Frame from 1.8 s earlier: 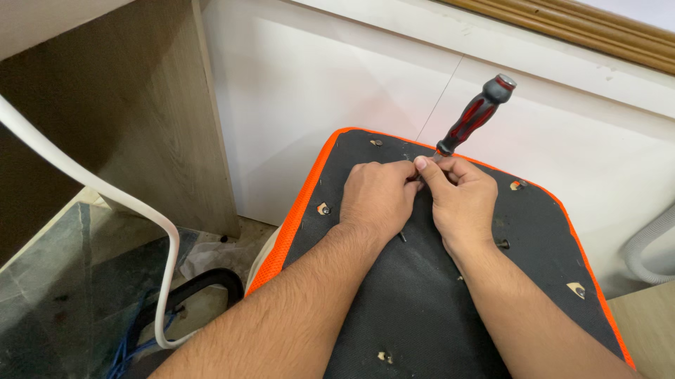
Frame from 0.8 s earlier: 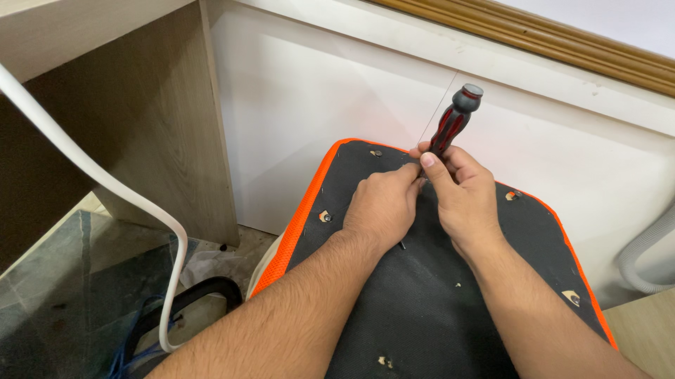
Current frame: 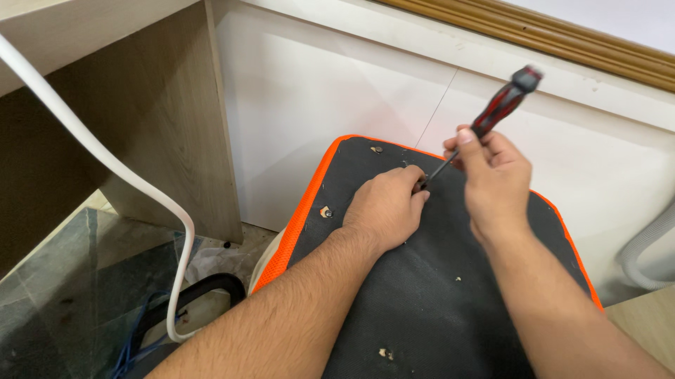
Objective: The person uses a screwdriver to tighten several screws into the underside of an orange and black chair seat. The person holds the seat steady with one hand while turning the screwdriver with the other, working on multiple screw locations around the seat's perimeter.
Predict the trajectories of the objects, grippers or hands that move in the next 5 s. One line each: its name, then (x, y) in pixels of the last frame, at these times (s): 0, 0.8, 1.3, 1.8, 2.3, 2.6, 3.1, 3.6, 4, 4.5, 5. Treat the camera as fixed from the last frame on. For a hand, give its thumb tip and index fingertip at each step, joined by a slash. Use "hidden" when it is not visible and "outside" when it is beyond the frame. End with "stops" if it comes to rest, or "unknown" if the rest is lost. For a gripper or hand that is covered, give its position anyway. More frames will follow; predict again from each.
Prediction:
red and black screwdriver: (484, 123) (583, 180) (581, 185) (569, 188) (595, 200) (587, 189) (611, 208) (603, 204) (596, 179) (576, 171) (557, 164)
left hand: (425, 194)/(418, 186) (422, 211)/(412, 194) (416, 227)/(412, 209) (399, 273)/(376, 266) (439, 238)/(437, 214) (491, 210)/(486, 194) (495, 205)/(494, 202) (491, 207)/(493, 204) (493, 212)/(495, 202) (492, 212)/(494, 203) (498, 214)/(493, 209)
right hand: (463, 133)/(458, 132) (572, 190)/(562, 179) (564, 178)/(555, 183) (550, 178)/(542, 189) (581, 192)/(555, 195) (569, 181)/(544, 189) (601, 196)/(571, 196) (594, 192)/(565, 194) (579, 171)/(555, 175) (554, 166)/(539, 171) (528, 174)/(526, 157)

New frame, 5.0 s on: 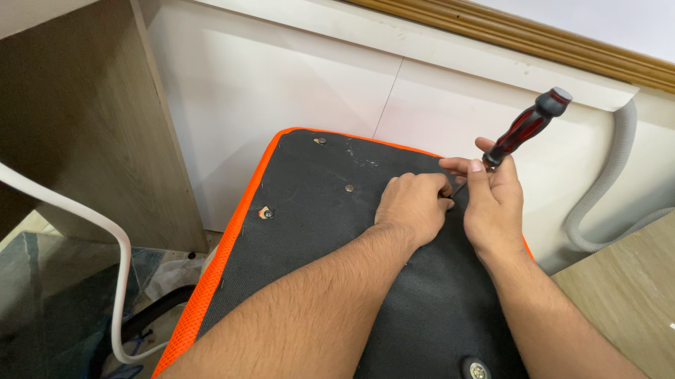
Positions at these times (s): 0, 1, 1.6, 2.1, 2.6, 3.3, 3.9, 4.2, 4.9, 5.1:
red and black screwdriver: (503, 148) (527, 157) (516, 155) (515, 150) (493, 140) (496, 145) (519, 157) (529, 164) (535, 169) (539, 168)
left hand: (452, 203)/(447, 198) (451, 205)/(451, 202) (442, 205)/(442, 192) (443, 206)/(441, 194) (438, 201)/(444, 195) (452, 202)/(444, 201) (449, 211)/(439, 192) (445, 208)/(440, 191) (441, 200)/(449, 190) (447, 203)/(446, 191)
right hand: (477, 160)/(474, 143) (496, 165)/(491, 170) (482, 162)/(480, 164) (481, 160)/(478, 161) (468, 161)/(460, 162) (459, 165)/(462, 166) (469, 168)/(465, 171) (479, 171)/(476, 176) (484, 172)/(479, 172) (487, 168)/(482, 170)

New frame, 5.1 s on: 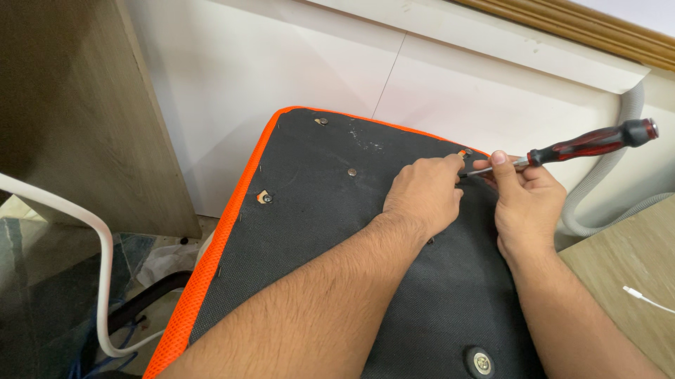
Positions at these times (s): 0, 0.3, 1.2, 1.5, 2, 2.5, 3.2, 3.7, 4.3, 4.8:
red and black screwdriver: (553, 154) (544, 144) (521, 133) (517, 132) (516, 132) (525, 138) (508, 126) (508, 129) (512, 137) (511, 138)
left hand: (454, 190)/(453, 176) (455, 188)/(451, 165) (460, 186)/(452, 180) (459, 187)/(455, 173) (459, 186)/(455, 167) (464, 186)/(454, 191) (469, 175)/(458, 187) (469, 174)/(463, 179) (465, 182)/(453, 189) (466, 178)/(457, 185)
right hand: (498, 153)/(491, 155) (493, 153)/(488, 157) (471, 155)/(462, 169) (470, 158)/(466, 173) (475, 161)/(468, 157) (475, 158)/(471, 172) (474, 156)/(468, 156) (473, 154)/(470, 156) (467, 156)/(469, 170) (472, 157)/(468, 169)

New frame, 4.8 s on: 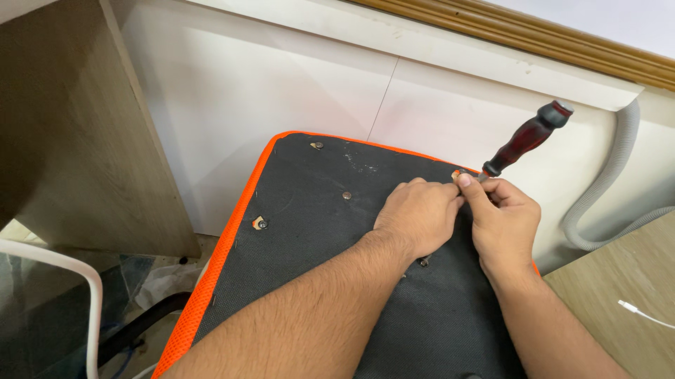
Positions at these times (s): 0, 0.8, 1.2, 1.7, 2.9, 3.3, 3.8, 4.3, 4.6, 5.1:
red and black screwdriver: (503, 158) (516, 169) (508, 162) (499, 162) (480, 148) (485, 150) (495, 155) (504, 156) (507, 162) (515, 175)
left hand: (461, 198)/(452, 204) (447, 215)/(439, 207) (437, 216)/(437, 209) (454, 204)/(448, 199) (459, 198)/(448, 194) (453, 197)/(446, 197) (459, 201)/(455, 197) (452, 197)/(449, 202) (437, 185)/(438, 181) (356, 190)/(350, 187)
right hand: (465, 177)/(463, 188) (471, 177)/(466, 177) (466, 176)/(455, 190) (463, 180)/(455, 183) (460, 180)/(457, 178) (462, 176)/(456, 171) (478, 166)/(474, 163) (480, 169)/(474, 164) (483, 167)/(484, 167) (494, 168)/(484, 174)

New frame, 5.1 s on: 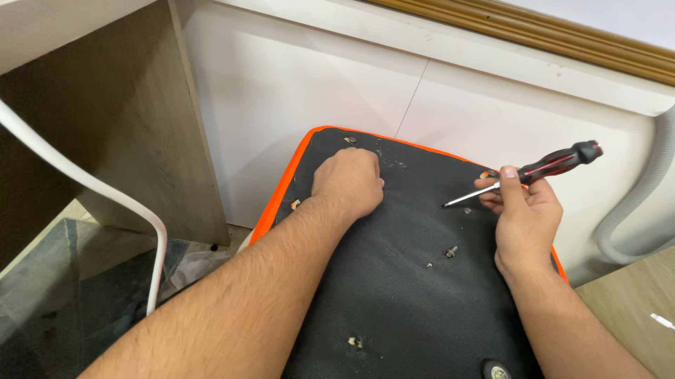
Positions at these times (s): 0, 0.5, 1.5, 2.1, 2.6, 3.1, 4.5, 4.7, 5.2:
red and black screwdriver: (530, 174) (585, 173) (611, 193) (577, 187) (556, 177) (548, 175) (559, 180) (559, 183) (551, 181)
small dark metal screw: (451, 252) (480, 248) (533, 240) (522, 233) (516, 231) (514, 229) hidden hidden hidden
left hand: (379, 184)/(373, 182) (437, 245)/(441, 239) (532, 249)/(524, 242) (526, 237)/(518, 233) (519, 233)/(510, 229) (517, 233)/(509, 231) (519, 224)/(521, 224) stops
right hand: (510, 167)/(501, 173) (565, 173)/(559, 173) (589, 195)/(581, 190) (624, 154)/(598, 163) (618, 126)/(559, 151) (592, 126)/(567, 130) (536, 176)/(528, 184) (535, 183)/(522, 186) (531, 184)/(519, 193)

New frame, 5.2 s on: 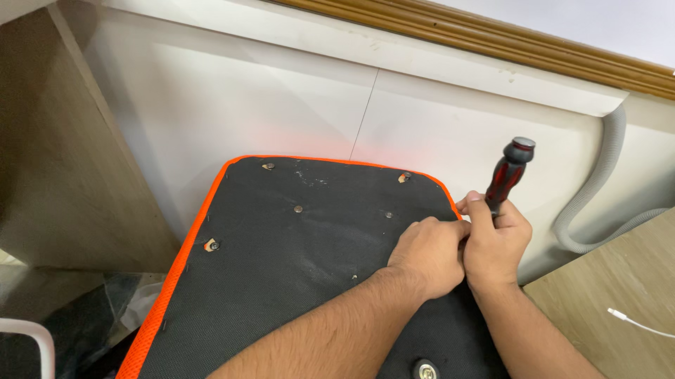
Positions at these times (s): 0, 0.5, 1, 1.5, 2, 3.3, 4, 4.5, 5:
red and black screwdriver: (496, 196) (509, 201) (512, 205) (520, 210) (533, 207) (525, 203) (516, 200) (516, 199) (507, 193)
left hand: (466, 247)/(469, 245) (462, 256)/(464, 252) (462, 265)/(470, 260) (468, 266)/(475, 256) (476, 266)/(472, 252) (478, 268)/(472, 258) (467, 261)/(474, 256) (471, 264)/(470, 255) (472, 264)/(469, 258)
right hand: (476, 199)/(465, 209) (481, 186)/(475, 215) (486, 191)/(481, 211) (490, 191)/(488, 213) (516, 190)/(519, 202) (511, 186)/(507, 200) (502, 187)/(495, 201) (499, 189)/(501, 203) (491, 192)/(495, 199)

